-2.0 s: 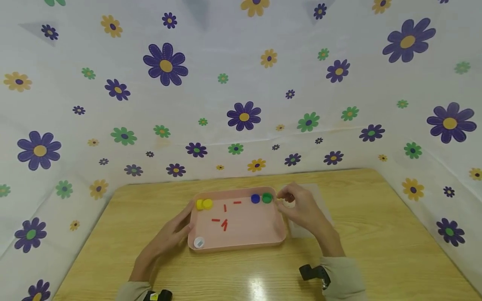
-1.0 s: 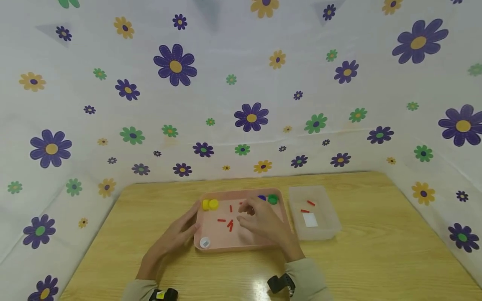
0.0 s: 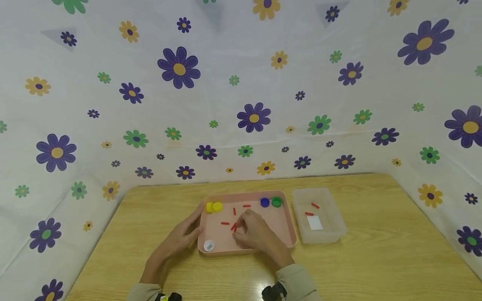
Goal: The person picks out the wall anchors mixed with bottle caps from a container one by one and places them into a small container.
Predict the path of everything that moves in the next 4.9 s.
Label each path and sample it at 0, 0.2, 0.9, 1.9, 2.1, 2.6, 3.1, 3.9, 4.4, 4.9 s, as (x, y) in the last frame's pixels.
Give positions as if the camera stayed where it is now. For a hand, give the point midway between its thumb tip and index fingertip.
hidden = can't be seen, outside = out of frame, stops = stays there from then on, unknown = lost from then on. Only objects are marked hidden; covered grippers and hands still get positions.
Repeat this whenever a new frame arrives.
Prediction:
red wall anchor: (235, 229) (236, 229) (240, 236) (258, 204) (265, 199) (291, 193) (307, 191) (306, 218) stops
right hand: (238, 228) (238, 229) (241, 235) (260, 206) (267, 202) (292, 194) (308, 193) (315, 193) (293, 195) (264, 202)

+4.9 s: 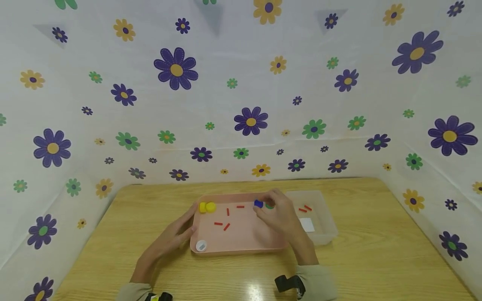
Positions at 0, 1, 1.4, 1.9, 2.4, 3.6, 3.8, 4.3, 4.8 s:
red wall anchor: (227, 227) (227, 227) (227, 227) (226, 226) (226, 226) (255, 214) (263, 208) (291, 201) (306, 202)
right hand: (257, 204) (231, 221) (229, 225) (226, 226) (227, 227) (254, 214) (263, 210) (291, 203) (306, 204)

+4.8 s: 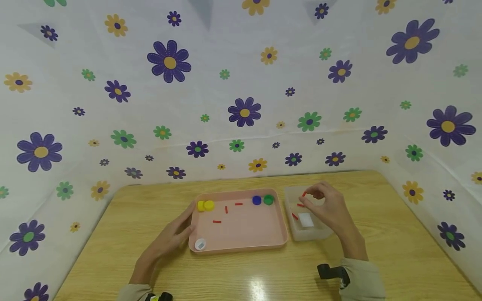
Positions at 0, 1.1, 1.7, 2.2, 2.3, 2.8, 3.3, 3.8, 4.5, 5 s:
red wall anchor: (304, 195) hidden hidden (301, 213) stops
red wall anchor: (217, 222) (217, 222) (217, 222) (217, 222) (217, 222) (217, 222) (217, 222) (216, 225) (220, 216) (235, 217)
right hand: (303, 196) (292, 197) (265, 206) (241, 210) (237, 211) (224, 217) (219, 221) (219, 224) (222, 219) (239, 219)

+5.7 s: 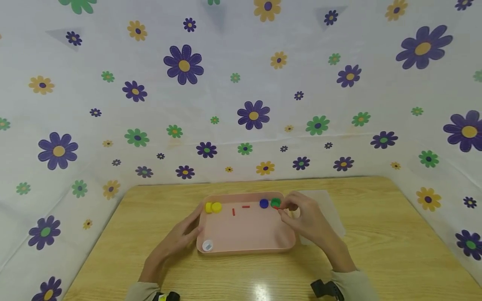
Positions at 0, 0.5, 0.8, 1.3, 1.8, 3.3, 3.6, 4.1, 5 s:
red wall anchor: (277, 209) (296, 203) (302, 202) (299, 211) stops
right hand: (280, 210) (298, 205) (305, 205) (305, 205) (300, 203) (247, 204) stops

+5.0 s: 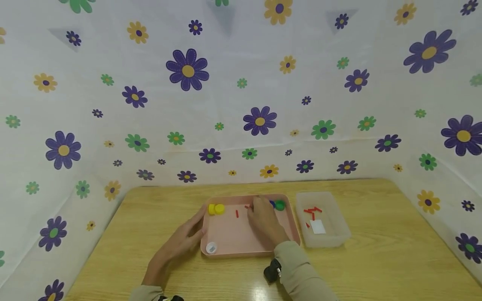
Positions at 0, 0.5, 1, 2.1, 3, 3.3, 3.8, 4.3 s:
red wall anchor: (247, 207) (248, 210) (256, 210) (305, 206) hidden hidden hidden (323, 211)
right hand: (252, 208) (253, 211) (262, 211) (314, 209) (320, 210) (310, 209) (291, 220) (272, 223)

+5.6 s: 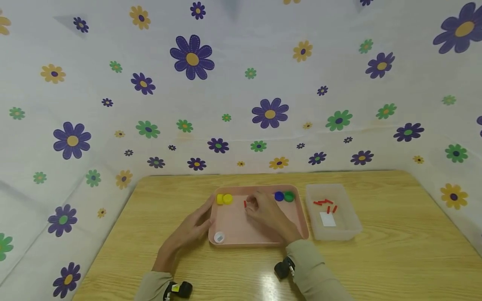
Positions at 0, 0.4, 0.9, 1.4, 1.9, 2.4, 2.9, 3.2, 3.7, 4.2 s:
red wall anchor: (245, 204) (246, 203) (245, 203) (243, 205) (244, 207) (265, 209) (304, 197) (319, 198) (317, 213) (317, 213)
right hand: (248, 204) (248, 204) (246, 203) (246, 205) (250, 209) (272, 209) (308, 200) (323, 201) stops

